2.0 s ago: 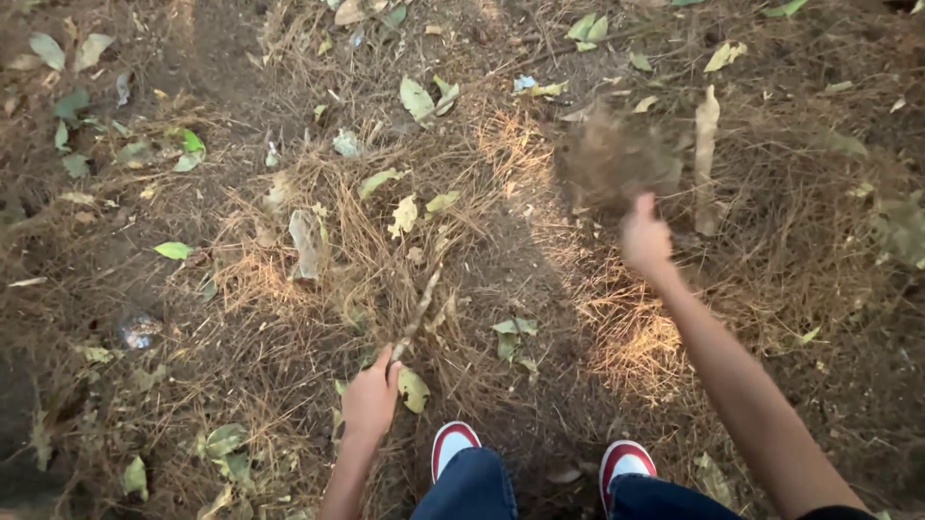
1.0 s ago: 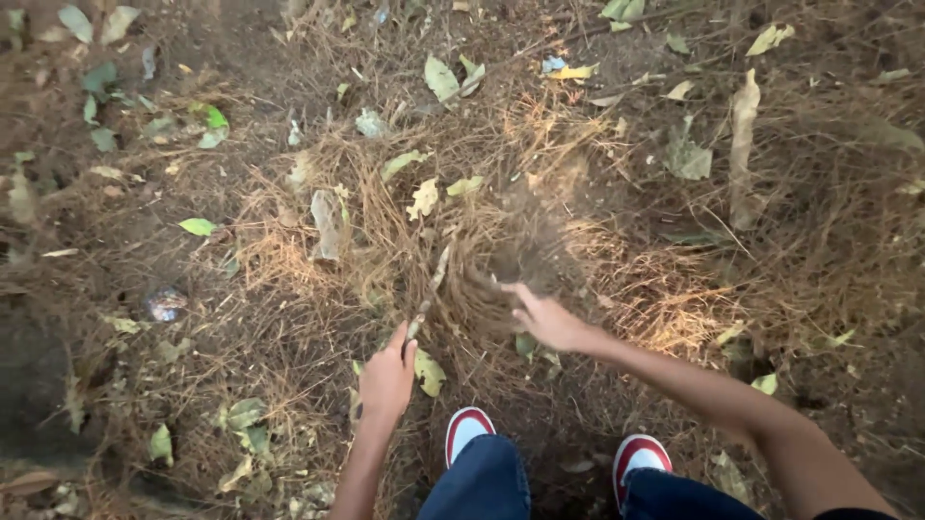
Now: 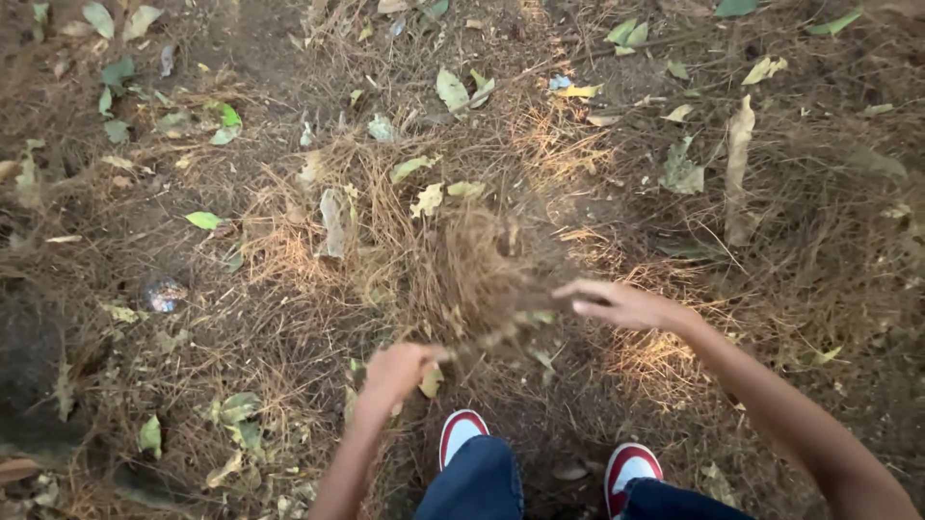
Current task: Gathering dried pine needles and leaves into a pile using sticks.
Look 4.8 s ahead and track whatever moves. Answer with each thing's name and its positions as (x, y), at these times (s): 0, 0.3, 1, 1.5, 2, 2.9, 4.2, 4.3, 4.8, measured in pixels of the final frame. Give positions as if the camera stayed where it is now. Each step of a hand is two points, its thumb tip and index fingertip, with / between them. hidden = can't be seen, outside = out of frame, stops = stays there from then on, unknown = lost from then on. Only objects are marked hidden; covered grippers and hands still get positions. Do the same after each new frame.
pale knobbly stick: (477, 344) (408, 253) (406, 359) (374, 337) (403, 343) (501, 328) (435, 288) (479, 305) (522, 335)
dark brown stick: (538, 299) (536, 349) (504, 353) (477, 181) (458, 315) (711, 310) (704, 344) (687, 359) (668, 315)
heap of dried pine needles: (441, 260) (447, 249) (430, 247) (423, 204) (430, 194) stops
left hand: (435, 356)/(442, 348) (389, 302)/(382, 283) (387, 368)/(390, 365) (351, 352)/(360, 342) (371, 359)/(363, 364) (469, 364)/(473, 342) (425, 329)/(419, 324) (453, 355)/(450, 355) (492, 378)/(500, 352)
right hand: (573, 301)/(555, 286) (552, 354)/(531, 353) (534, 354)/(522, 355) (494, 202)/(481, 192) (476, 324)/(476, 333) (700, 362)/(714, 334) (690, 380)/(709, 361) (673, 392)/(685, 377) (665, 345)/(665, 324)

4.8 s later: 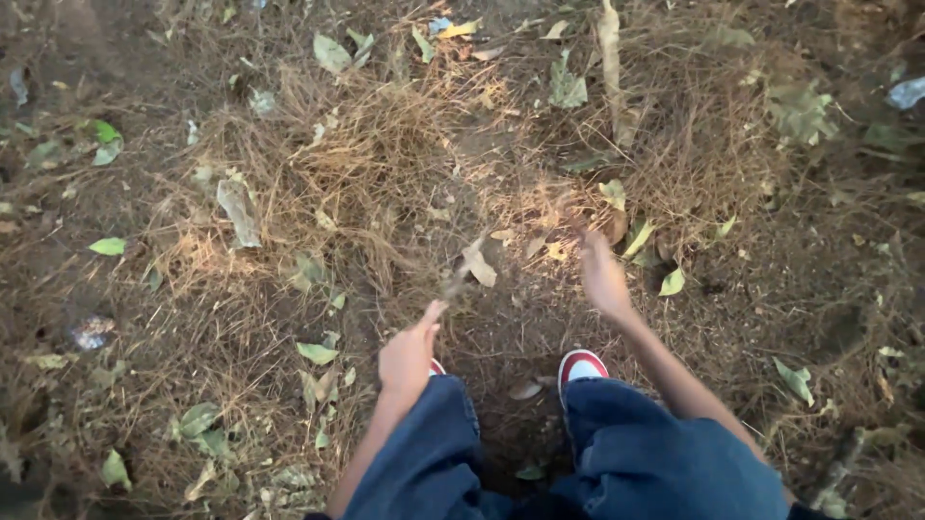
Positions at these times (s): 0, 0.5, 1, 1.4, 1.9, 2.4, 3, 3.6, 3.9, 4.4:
pale knobbly stick: (454, 282) (439, 250) (429, 324) (362, 301) (435, 254) (439, 285) (436, 284) (440, 281) stops
dark brown stick: (581, 225) (463, 309) (553, 218) (558, 202) (475, 270) (586, 234) (629, 200) (659, 166) (484, 301) (600, 210)
clump of pine needles and leaves: (679, 137) (679, 137) (679, 137) (679, 137) (679, 137) (646, 163) (648, 148) (665, 146) (663, 159) (650, 150)
left hand: (436, 329)/(438, 304) (417, 312)/(413, 287) (398, 351)/(403, 339) (345, 331)/(339, 325) (402, 309)/(402, 295) (410, 330)/(408, 310) (409, 330)/(409, 310) (411, 329)/(409, 312) (418, 326)/(417, 305) (417, 328)/(417, 310)
right hand: (584, 253)/(581, 235) (496, 319)/(481, 299) (551, 254)/(555, 242) (563, 234)/(561, 216) (502, 296)/(491, 273) (587, 266)/(591, 257) (619, 232)/(620, 230) (643, 217)/(641, 204) (507, 316)/(500, 303) (603, 250)/(604, 248)

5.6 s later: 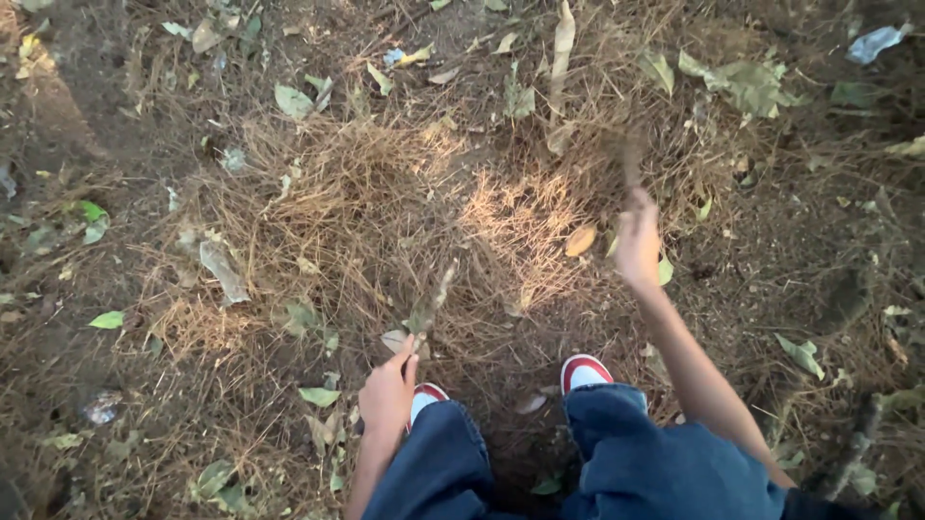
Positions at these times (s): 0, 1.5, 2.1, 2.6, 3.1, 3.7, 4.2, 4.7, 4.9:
pale knobbly stick: (435, 302) (415, 325) (350, 269) (357, 278) (397, 273) (394, 274) (392, 283) (400, 281) (399, 285)
dark brown stick: (632, 170) (642, 150) (471, 322) (661, 126) (499, 229) (457, 277) (718, 135) (474, 252) (599, 174)
clump of pine needles and leaves: (629, 137) (623, 130) (628, 135) (606, 100) (589, 136) (570, 117) (652, 102) (544, 150) (545, 149)
long tan dried leaf: (561, 72) (561, 72) (561, 72) (553, 52) (546, 62) (467, 171) (491, 162) (465, 169) (473, 175)
left hand: (415, 357)/(411, 337) (391, 372)/(395, 352) (343, 338)/(334, 314) (348, 342)/(339, 319) (381, 336)/(374, 314) (382, 336)/(376, 314) stops
right hand: (625, 216)/(624, 209) (635, 192)/(640, 169) (505, 331)/(493, 323) (655, 164)/(663, 138) (527, 246)/(516, 232) (491, 284)/(473, 266) (704, 155)/(710, 138) (512, 262)/(497, 245) (606, 187)/(601, 191)

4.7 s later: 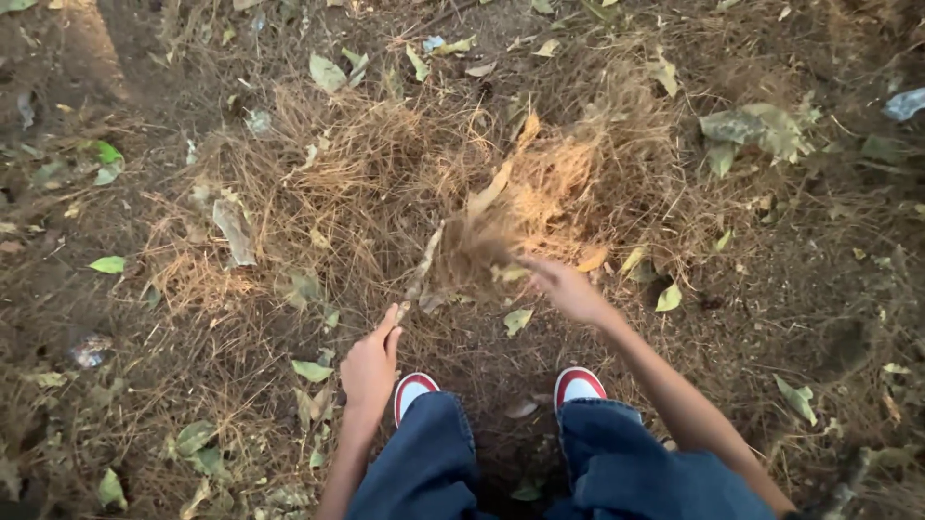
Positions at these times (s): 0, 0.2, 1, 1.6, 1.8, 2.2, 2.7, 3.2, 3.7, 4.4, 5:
pale knobbly stick: (421, 272) (419, 276) (393, 282) (414, 266) (401, 274) (402, 277) (428, 265) (415, 267) (421, 258) (414, 285) (360, 265)
dark brown stick: (499, 254) (634, 197) (603, 192) (523, 219) (653, 168) (771, 177) (626, 220) (551, 203) (471, 249) (457, 229) (461, 240)
clump of pine needles and leaves: (593, 166) (592, 165) (562, 182) (567, 157) (623, 131) (749, 115) (711, 176) stops
long tan dried leaf: (503, 170) (507, 177) (568, 121) (586, 94) (589, 235) hidden hidden hidden hidden hidden hidden
left hand: (398, 330)/(394, 307) (397, 331)/(392, 308) (378, 332)/(376, 312) (391, 324)/(388, 305) (380, 334)/(376, 313) (381, 332)/(377, 311) (401, 317)/(398, 299) (385, 319)/(385, 298) (393, 317)/(391, 295) (390, 332)/(391, 314) (354, 323)/(348, 301)
right hand: (535, 271)/(522, 251) (639, 211)/(632, 214) (616, 221)/(622, 211) (551, 240)/(547, 228) (654, 200)/(654, 182) (745, 210)/(776, 188) (621, 252)/(629, 237) (563, 246)/(558, 234) (500, 269)/(493, 246) (487, 250)/(478, 230) (490, 255)/(482, 235)

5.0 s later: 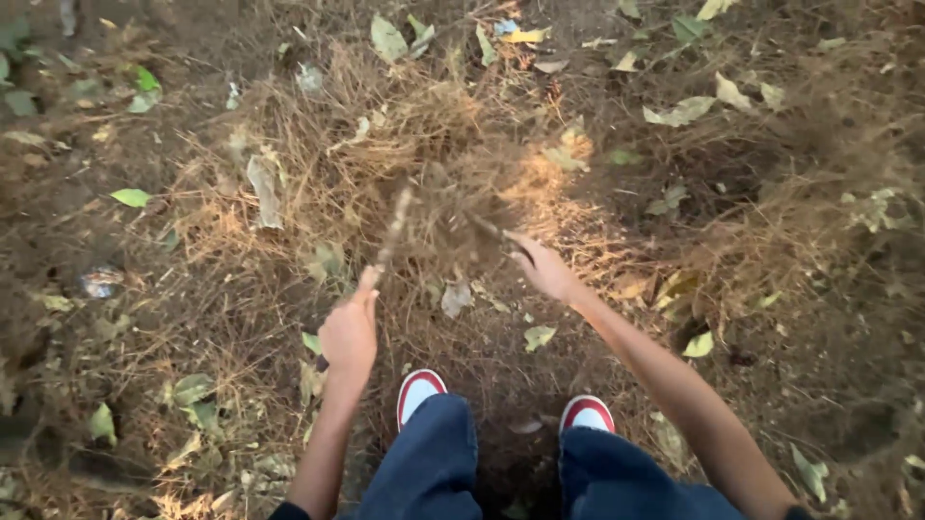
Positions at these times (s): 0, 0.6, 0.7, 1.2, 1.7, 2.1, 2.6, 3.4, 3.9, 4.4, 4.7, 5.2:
pale knobbly stick: (390, 238) (438, 232) (447, 231) (425, 237) (433, 227) (444, 210) (474, 264) (485, 302) (488, 299) (493, 293) (506, 297) (485, 293)
dark brown stick: (494, 231) (489, 230) (473, 239) (547, 195) (608, 135) (480, 202) (681, 275) (522, 308) (578, 277) (671, 285) (513, 333) (643, 342)
clump of pine needles and leaves: (781, 224) (781, 224) (781, 224) (781, 224) (781, 224) (781, 224) (770, 207) (756, 226) (756, 226) (764, 229) (757, 248) (757, 248)
left hand: (375, 296)/(372, 272) (400, 298)/(401, 270) (410, 293)/(411, 265) (391, 297)/(392, 271) (396, 290)/(396, 262) (404, 289)/(404, 258) (439, 315)/(442, 291) (447, 349)/(453, 324) (451, 344)/(455, 321) (457, 336)/(462, 312) (464, 338)/(469, 316) (449, 332)/(450, 311)
right hand: (521, 251)/(516, 230) (509, 250)/(501, 232) (499, 256)/(484, 232) (570, 196)/(562, 193) (600, 159)/(609, 137) (485, 218)/(477, 183) (656, 311)/(674, 285) (531, 345)/(535, 318) (570, 310)/(579, 287) (654, 323)/(670, 303) (541, 358)/(538, 331) (619, 371)/(637, 348)

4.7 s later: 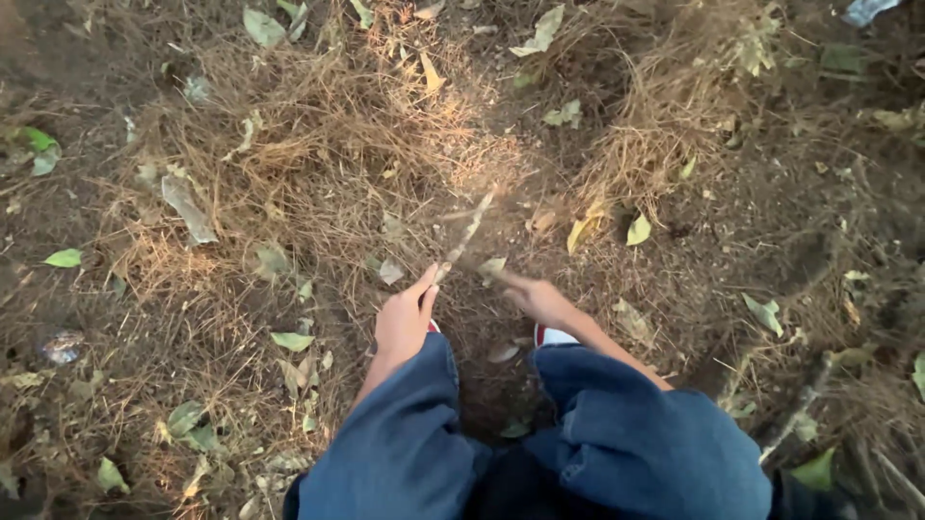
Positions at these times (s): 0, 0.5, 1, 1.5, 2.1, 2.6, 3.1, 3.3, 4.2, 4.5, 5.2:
pale knobbly stick: (464, 237) (445, 240) (448, 234) (463, 225) (465, 238) (463, 229) (456, 228) (460, 228) (467, 237) (454, 239) (459, 237)
dark brown stick: (488, 273) (610, 243) (665, 230) (521, 221) (504, 215) (687, 160) (735, 166) (705, 181) (650, 175) (548, 199) (557, 192)
clump of pine needles and leaves: (672, 108) (672, 108) (672, 108) (672, 108) (672, 108) (686, 100) (677, 95) (666, 99) (669, 99) (655, 115) (655, 115)
right hand: (522, 288)/(512, 264) (596, 277)/(607, 250) (638, 264)/(654, 240) (536, 263)/(533, 236) (525, 247)/(525, 216) (668, 184)/(678, 174) (724, 174)/(722, 162) (664, 198)/(670, 189) (646, 202)/(637, 194) (564, 221)/(565, 206) (580, 228)/(579, 200)

